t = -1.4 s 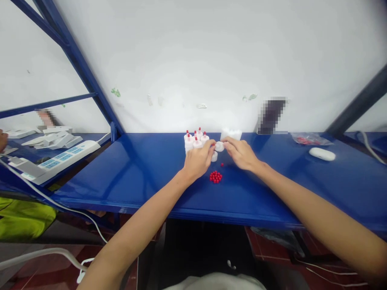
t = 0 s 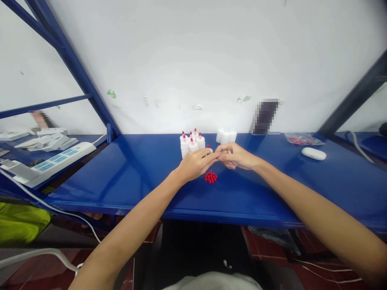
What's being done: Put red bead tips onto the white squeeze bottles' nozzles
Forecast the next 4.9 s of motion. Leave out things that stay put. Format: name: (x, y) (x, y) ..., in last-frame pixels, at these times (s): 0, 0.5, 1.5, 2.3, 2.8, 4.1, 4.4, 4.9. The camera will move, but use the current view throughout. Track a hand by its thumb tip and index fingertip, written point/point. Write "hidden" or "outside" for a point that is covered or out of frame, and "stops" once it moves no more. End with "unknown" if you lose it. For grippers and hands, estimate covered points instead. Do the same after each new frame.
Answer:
white squeeze bottle: (223, 155) (218, 159) (214, 146) (224, 154) hidden (230, 146) (224, 149) (220, 153)
red bead tip: (218, 155) (214, 151) (207, 146) hidden hidden hidden hidden hidden
left hand: (215, 160)/(219, 154) (215, 163)/(217, 159) (212, 150)/(211, 148) (209, 168)/(209, 173) (206, 167)/(206, 171) (213, 167)/(209, 169) (213, 164)/(208, 169) (211, 161)/(206, 169)
right hand: (217, 158)/(217, 159) (216, 163)/(213, 160) (217, 147)/(213, 146) (217, 156)/(218, 161) (220, 154)/(221, 161) (218, 148)/(222, 149) (219, 149)/(218, 153) (215, 154)/(219, 161)

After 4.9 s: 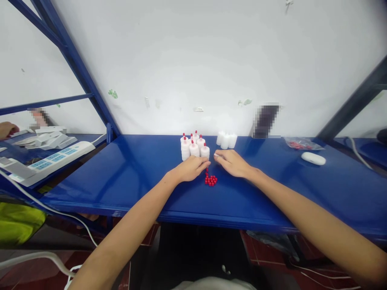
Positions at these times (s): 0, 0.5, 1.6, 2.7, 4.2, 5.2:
white squeeze bottle: (220, 155) hidden (223, 156) (199, 152) (201, 148) (201, 148)
white squeeze bottle: (232, 141) (232, 141) (232, 141) hidden (233, 142) (215, 158)
left hand: (211, 164)/(206, 172) (210, 167)/(207, 167) (210, 162)/(216, 153) (206, 176)/(209, 175) (206, 164)/(206, 168) (205, 155)/(206, 155)
right hand: (215, 157)/(219, 163) (215, 153)/(215, 160) (218, 151)/(224, 163) (204, 141)/(205, 141) (235, 135)/(232, 134) (211, 158)/(211, 162)

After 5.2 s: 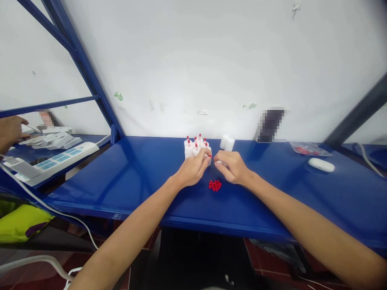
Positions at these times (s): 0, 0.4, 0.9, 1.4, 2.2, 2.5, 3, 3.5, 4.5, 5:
left hand: (209, 158)/(210, 158) (208, 159)/(208, 160) (209, 163)/(213, 158) (211, 164)/(215, 159) (208, 173)/(209, 173) (211, 178)/(210, 176) (208, 177)/(209, 173) (210, 186)/(213, 180) (208, 183)/(207, 176) (206, 176)/(207, 176)
right hand: (215, 161)/(215, 165) (212, 160)/(210, 161) (210, 160)/(211, 164) (211, 162)/(210, 165) (222, 151)/(218, 155) (220, 154)/(217, 157) (219, 155)/(218, 160) (220, 154)/(220, 160) (222, 155)/(220, 160) (218, 166)/(223, 171)

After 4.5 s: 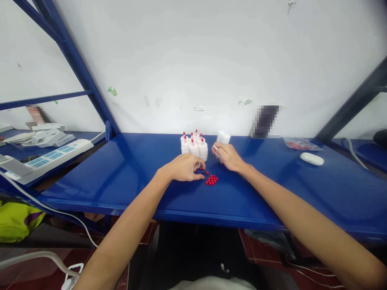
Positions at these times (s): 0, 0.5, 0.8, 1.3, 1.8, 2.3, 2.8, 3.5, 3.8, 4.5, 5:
white squeeze bottle: (218, 151) (218, 162) (218, 162) (217, 162) (215, 159) (212, 159) hidden hidden hidden (207, 154) (194, 160)
red bead tip: (207, 172) (207, 172) (204, 173) (203, 171) (208, 155) hidden hidden hidden hidden hidden hidden
left hand: (205, 178)/(203, 172) (202, 172)/(204, 172) (201, 171)/(209, 169) (202, 173)/(205, 174) (207, 157)/(209, 155) (206, 160)/(207, 157) (203, 157)/(206, 155) (205, 157)/(208, 153) (206, 158)/(209, 156) (207, 157)/(211, 156) (190, 152)/(193, 154)
right hand: (218, 151)/(216, 156) (215, 161)/(219, 167) (213, 163)/(217, 168) (213, 157)/(217, 167) (210, 163)/(213, 166) (207, 161)/(209, 165) (207, 156)/(204, 160) (210, 153)/(212, 161) (207, 157)/(209, 163) (207, 154)/(204, 157) (215, 146)/(216, 148)

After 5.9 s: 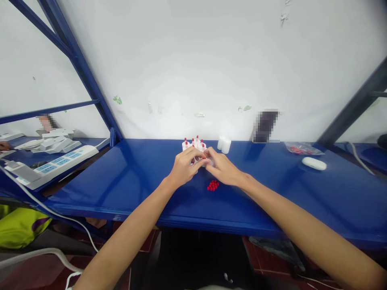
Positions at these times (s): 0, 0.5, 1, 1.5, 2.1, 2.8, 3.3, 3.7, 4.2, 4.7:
white squeeze bottle: (209, 161) (214, 164) (201, 156) (219, 157) (221, 153) (221, 153) (220, 154) (213, 165) stops
left hand: (209, 161)/(205, 159) (209, 166)/(212, 164) (196, 157)/(196, 157) (194, 161)/(193, 158) (217, 192)/(202, 186) (212, 188)/(202, 188) (212, 184)/(203, 185) (206, 166)/(203, 167) (207, 169)/(206, 170) (209, 171)/(205, 175)
right hand: (207, 164)/(203, 160) (206, 163)/(207, 170) (208, 156)/(207, 161) (216, 153)/(216, 161) (216, 154)/(213, 154) (219, 153)/(218, 158) (216, 154)/(215, 159) (211, 169)/(211, 170) (206, 165)/(210, 173) (207, 166)/(209, 172)

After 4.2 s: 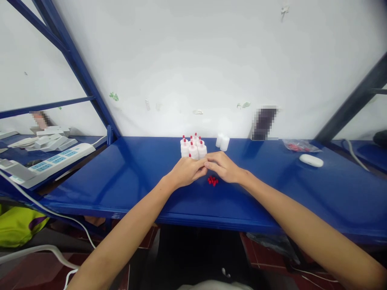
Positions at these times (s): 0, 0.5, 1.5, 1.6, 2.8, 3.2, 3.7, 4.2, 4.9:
white squeeze bottle: (212, 164) (213, 164) (214, 153) (214, 153) (209, 162) (208, 160) (183, 152) stops
left hand: (205, 167)/(205, 168) (207, 168)/(203, 173) (193, 149)/(181, 159) (193, 148)/(182, 159) (204, 165)/(203, 164) (205, 166)/(203, 167) (182, 139)/(181, 151) (185, 139)/(178, 152) (190, 145)/(186, 153)
right hand: (204, 163)/(208, 171) (205, 164)/(207, 169) (208, 150)/(202, 148) (208, 150)/(202, 147) (203, 163)/(207, 168) (206, 167)/(201, 161) (230, 139)/(232, 130) (225, 140)/(226, 139) (222, 140)/(223, 142)

